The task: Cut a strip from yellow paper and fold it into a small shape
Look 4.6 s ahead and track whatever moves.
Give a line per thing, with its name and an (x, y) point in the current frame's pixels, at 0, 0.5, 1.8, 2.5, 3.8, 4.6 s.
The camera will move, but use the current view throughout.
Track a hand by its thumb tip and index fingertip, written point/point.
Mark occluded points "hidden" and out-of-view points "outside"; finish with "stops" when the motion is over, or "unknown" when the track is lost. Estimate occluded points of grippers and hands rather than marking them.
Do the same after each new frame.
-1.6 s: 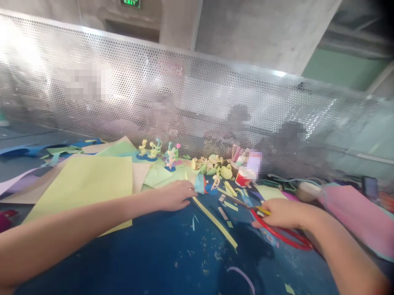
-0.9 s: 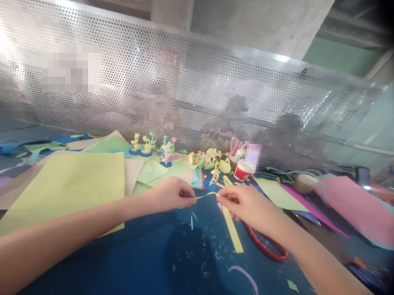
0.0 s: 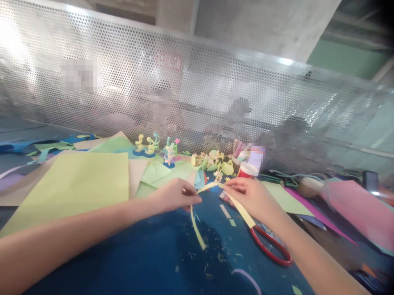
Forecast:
long yellow paper strip: (214, 185) (230, 192) (245, 242) (233, 240) (181, 216) (194, 190)
left hand: (203, 200)/(198, 203) (201, 193)/(202, 206) (195, 206)/(197, 211) (200, 202)/(201, 203) (209, 197)/(206, 189) (203, 195)/(202, 192)
right hand: (223, 188)/(223, 190) (238, 197)/(241, 203) (215, 201)/(215, 214) (204, 210)/(204, 217) (211, 190)/(210, 192) (208, 200)/(201, 199)

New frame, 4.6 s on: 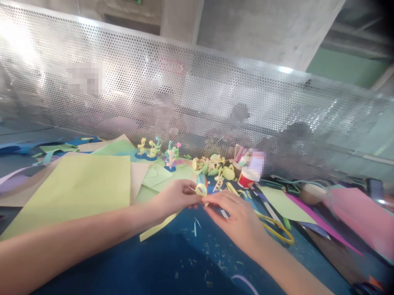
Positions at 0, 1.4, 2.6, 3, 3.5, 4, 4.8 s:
long yellow paper strip: (196, 195) (207, 205) (212, 210) (215, 212) (216, 211) (214, 212) (211, 211)
left hand: (204, 200)/(203, 197) (207, 208)/(207, 204) (208, 212)/(212, 207) (212, 214)/(211, 211) (211, 212)/(217, 214) (212, 215)/(215, 214) (211, 213)/(213, 213)
right hand: (209, 205)/(203, 204) (211, 203)/(210, 203) (214, 205)/(214, 209) stops

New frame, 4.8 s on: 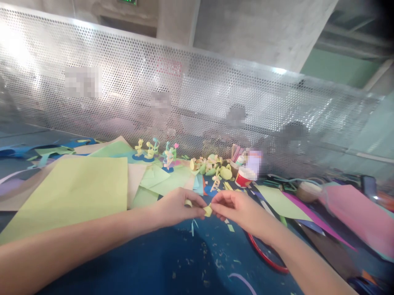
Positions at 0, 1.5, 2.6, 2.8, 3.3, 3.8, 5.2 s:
long yellow paper strip: (207, 211) (207, 205) (206, 203) (208, 203) (208, 205) (207, 210) (202, 208)
left hand: (207, 213)/(209, 212) (211, 203)/(210, 206) (209, 207)/(206, 203) (209, 206)/(208, 202) (208, 208)/(208, 205) (212, 210)/(210, 214) (201, 212)/(198, 208)
right hand: (211, 205)/(212, 209) (213, 197)/(214, 200) (210, 201)/(209, 200) (210, 200)/(211, 202) (211, 200)/(213, 204) (209, 204)/(211, 209) (202, 208)/(200, 205)

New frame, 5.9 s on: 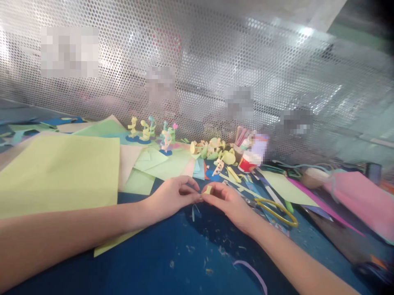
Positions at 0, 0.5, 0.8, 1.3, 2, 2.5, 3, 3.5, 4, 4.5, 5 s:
long yellow paper strip: (206, 190) (204, 192) (205, 194) (204, 194) (154, 226) (154, 222) (151, 224) (151, 225) (152, 228) (147, 230) (148, 233)
left hand: (203, 197)/(199, 193) (204, 197)/(201, 194) (204, 198)/(203, 195) (204, 196)/(204, 197) (207, 197)/(204, 198) (208, 197)/(207, 201) (207, 198)/(204, 191) (206, 198)/(204, 194) (205, 197)/(203, 194) (207, 196)/(204, 199) (205, 190)/(201, 194)
right hand: (203, 195)/(206, 197) (207, 190)/(206, 192) (207, 190)/(204, 191) (205, 193)/(204, 193) (207, 188)/(206, 196) (206, 189)/(208, 195) (205, 192)/(206, 197) (203, 194)/(207, 198) (208, 186)/(206, 196) (205, 188)/(208, 197) (205, 191)/(204, 190)

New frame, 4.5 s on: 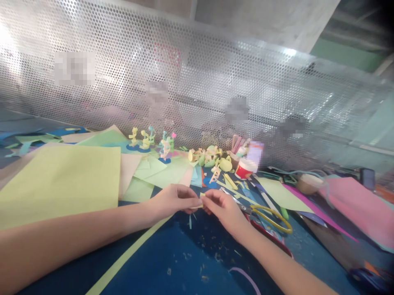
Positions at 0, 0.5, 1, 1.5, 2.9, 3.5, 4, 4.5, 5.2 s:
long yellow paper strip: (147, 236) (147, 239) (147, 242) (147, 240) (147, 241) (147, 240) (147, 240) (152, 241) (173, 246)
left hand: (202, 203)/(200, 207) (200, 198)/(197, 201) (197, 197)/(198, 202) (200, 198)/(198, 203) (196, 197)/(197, 200) (197, 194)/(197, 200) (199, 199)/(196, 201) (199, 192)/(197, 194) (199, 194)/(198, 197)
right hand: (201, 196)/(204, 205) (200, 198)/(200, 197) (202, 199)/(200, 199) (201, 198)/(201, 197) (201, 199)/(198, 197) (201, 197)/(197, 196) (202, 198)/(204, 193) (201, 203)/(198, 198) (206, 199)/(204, 201)

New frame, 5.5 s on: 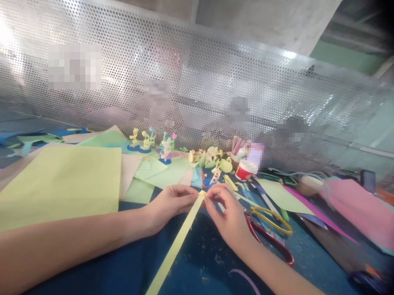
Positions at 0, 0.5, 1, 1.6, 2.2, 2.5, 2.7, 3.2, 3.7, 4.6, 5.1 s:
long yellow paper strip: (177, 243) (185, 244) (202, 240) (206, 238) (213, 237) (216, 236) (216, 234) (214, 228) (215, 218) (197, 211) (197, 211)
right hand: (208, 198)/(208, 200) (205, 197)/(205, 193) (200, 200)/(201, 199) (201, 200)/(202, 200) (201, 197)/(203, 197) (203, 195)/(205, 199) (202, 195)/(204, 199) (204, 194)/(208, 199) (205, 197)/(199, 191) (204, 199)/(201, 198) (202, 199)/(201, 202)

